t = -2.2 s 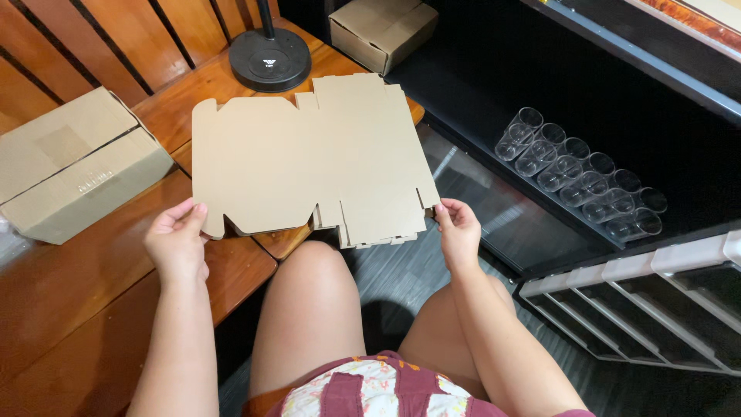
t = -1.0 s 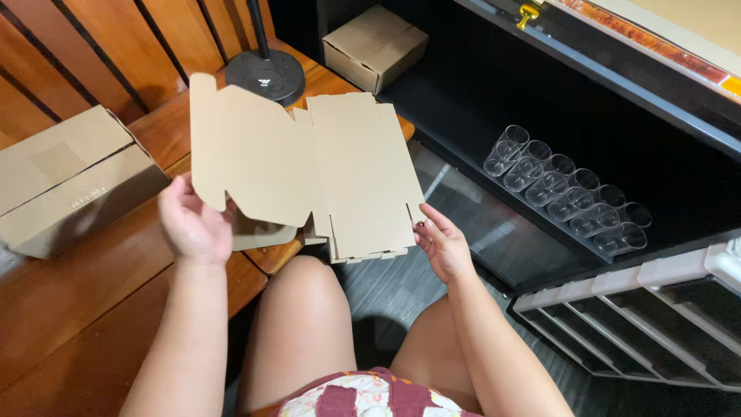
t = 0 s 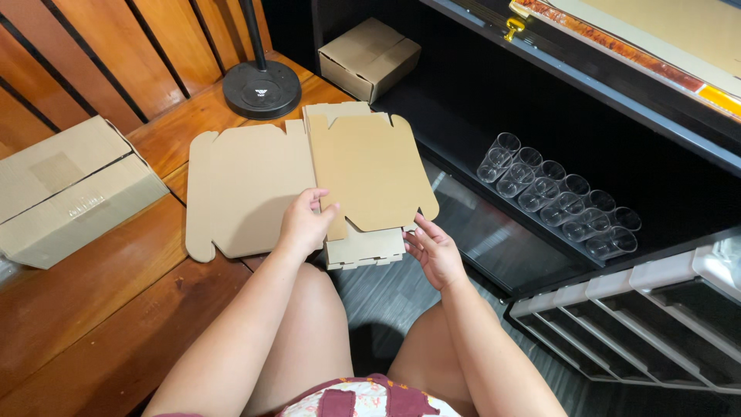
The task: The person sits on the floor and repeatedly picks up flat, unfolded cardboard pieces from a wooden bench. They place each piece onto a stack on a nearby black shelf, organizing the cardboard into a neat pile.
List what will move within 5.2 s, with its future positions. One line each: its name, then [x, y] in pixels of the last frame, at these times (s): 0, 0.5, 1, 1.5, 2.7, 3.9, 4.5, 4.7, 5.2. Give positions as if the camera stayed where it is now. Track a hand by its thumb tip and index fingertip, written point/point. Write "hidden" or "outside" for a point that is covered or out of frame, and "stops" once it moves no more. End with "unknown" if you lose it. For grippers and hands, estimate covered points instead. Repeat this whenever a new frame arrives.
flat die-cut cardboard box blank: [366, 180] [369, 179] [375, 178] [369, 171] [366, 157] outside outside [683, 2] [672, 8]
left hand: [338, 207]/[326, 195] [335, 193]/[320, 188] [354, 196]/[346, 189] [375, 208]/[359, 190] [286, 177]/[268, 160] outside outside outside outside
right hand: [415, 230]/[416, 214] [417, 230]/[418, 214] [424, 228]/[430, 211] [420, 226]/[431, 211] [437, 222]/[457, 206] outside outside outside outside

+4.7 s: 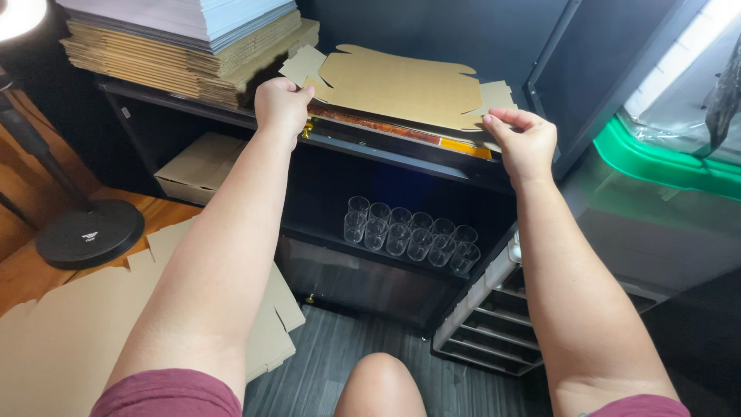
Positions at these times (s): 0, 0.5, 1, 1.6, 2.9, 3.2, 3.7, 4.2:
flat die-cut cardboard box blank: [398, 89] [395, 93] [395, 98] [396, 97] [375, 155] stops
flat die-cut cardboard box blank: [116, 324] [116, 324] [116, 324] [116, 324] [116, 324] [128, 334] [123, 337] [121, 337]
left hand: [310, 89]/[304, 97] [312, 93]/[304, 101] [312, 99]/[302, 105] [313, 98]/[297, 103] outside outside outside outside
right hand: [483, 117]/[490, 111] [481, 122]/[489, 118] [483, 135]/[491, 129] [482, 134]/[498, 129] [307, 315]/[306, 306] [299, 326]/[305, 305] stops

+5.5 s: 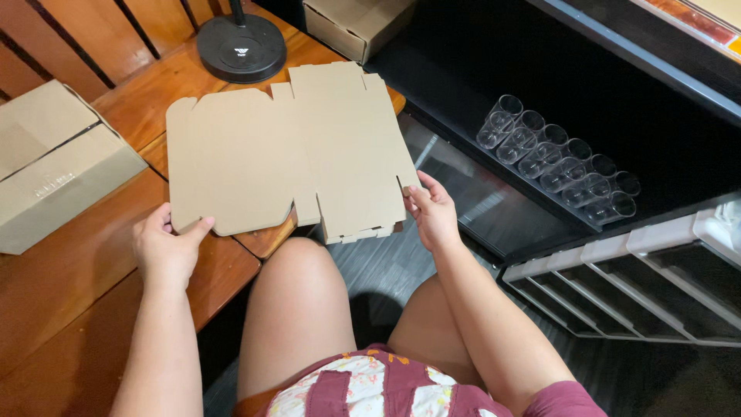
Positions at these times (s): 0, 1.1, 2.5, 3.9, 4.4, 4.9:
flat die-cut cardboard box blank: [294, 156] [330, 144] [309, 141] [308, 135] [312, 151] [308, 149]
left hand: [208, 222]/[178, 208] [239, 198]/[212, 180] [303, 164]/[281, 159] [240, 149]/[203, 142] [254, 196]/[242, 171] [247, 193]/[232, 165]
right hand: [412, 186]/[416, 172] [439, 168]/[456, 147] [328, 223]/[326, 210] [373, 195]/[382, 162] [378, 197]/[389, 173] [377, 200]/[390, 168]

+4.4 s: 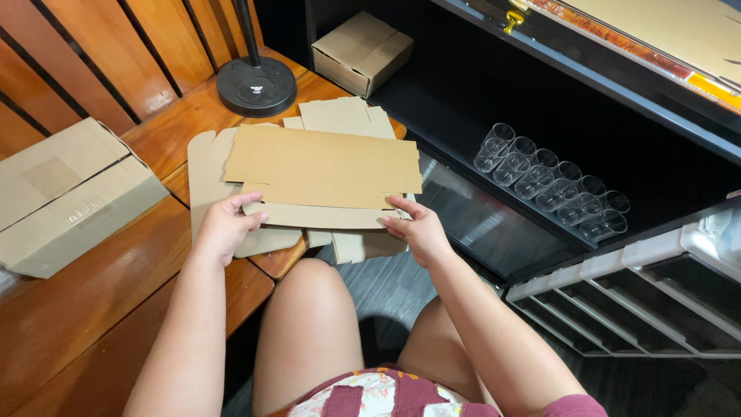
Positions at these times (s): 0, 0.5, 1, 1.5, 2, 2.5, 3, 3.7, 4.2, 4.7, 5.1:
flat die-cut cardboard box blank: [324, 176] [320, 175] [348, 128] [604, 35] outside outside outside outside outside outside outside
left hand: [265, 220]/[254, 197] [259, 217]/[245, 191] [267, 207]/[249, 169] [415, 113]/[418, 61] outside outside outside outside [552, 1]/outside outside outside
right hand: [382, 219]/[392, 196] [381, 221]/[393, 191] [428, 202]/[448, 158] [628, 162]/[685, 102] outside [739, 54]/outside [721, 61]/outside [717, 73]/outside [720, 73]/outside [714, 77]/outside [733, 68]/outside

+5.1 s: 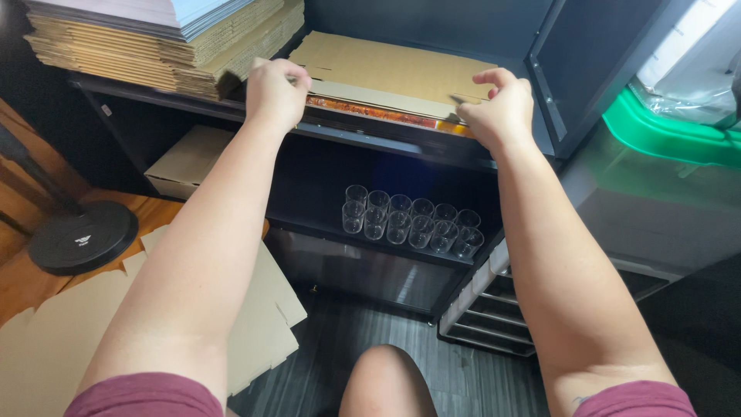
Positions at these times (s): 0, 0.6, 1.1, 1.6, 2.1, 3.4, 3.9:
flat die-cut cardboard box blank: [388, 76] [316, 124] stops
flat die-cut cardboard box blank: [245, 319] [245, 319] [245, 319] [245, 319] [122, 349] [104, 353] [110, 350]
left hand: [300, 79]/[310, 80] [190, 279]/[184, 265] outside outside outside outside outside
right hand: [460, 110]/[474, 82] [350, 223]/[347, 207] [304, 306]/[297, 300] [297, 320]/[302, 302] stops

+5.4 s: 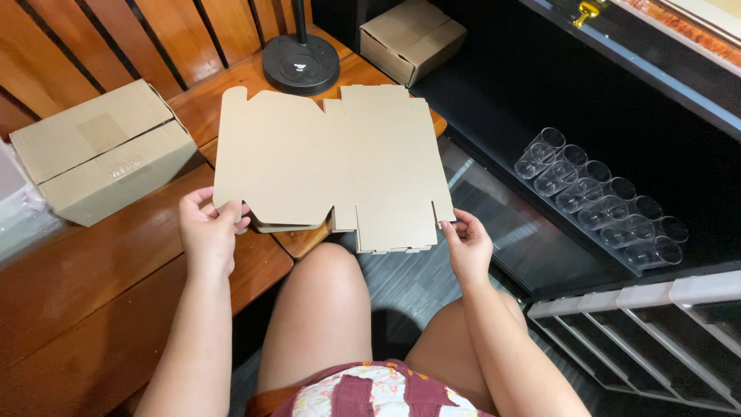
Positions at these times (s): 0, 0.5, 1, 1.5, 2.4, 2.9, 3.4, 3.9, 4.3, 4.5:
flat die-cut cardboard box blank: [336, 162] [348, 165] [394, 148] [399, 166] [427, 164] [450, 168] [432, 149] [421, 143] [530, 84] [648, 39]
left hand: [237, 205]/[214, 191] [292, 160]/[280, 145] [371, 198]/[354, 183] [365, 188]/[350, 182] [420, 195]/[408, 183] [436, 186]/[425, 174] [381, 128]/[370, 114] [306, 151]/[299, 130] [365, 103]/[359, 95] [478, 43]/[490, 31]
right hand: [442, 222]/[455, 209] [444, 221]/[455, 209] [444, 221]/[450, 211] [445, 221]/[452, 208] [447, 218]/[448, 214] [437, 227]/[452, 224] [460, 233]/[475, 229] [514, 238]/[533, 224] [688, 225]/[703, 209] outside

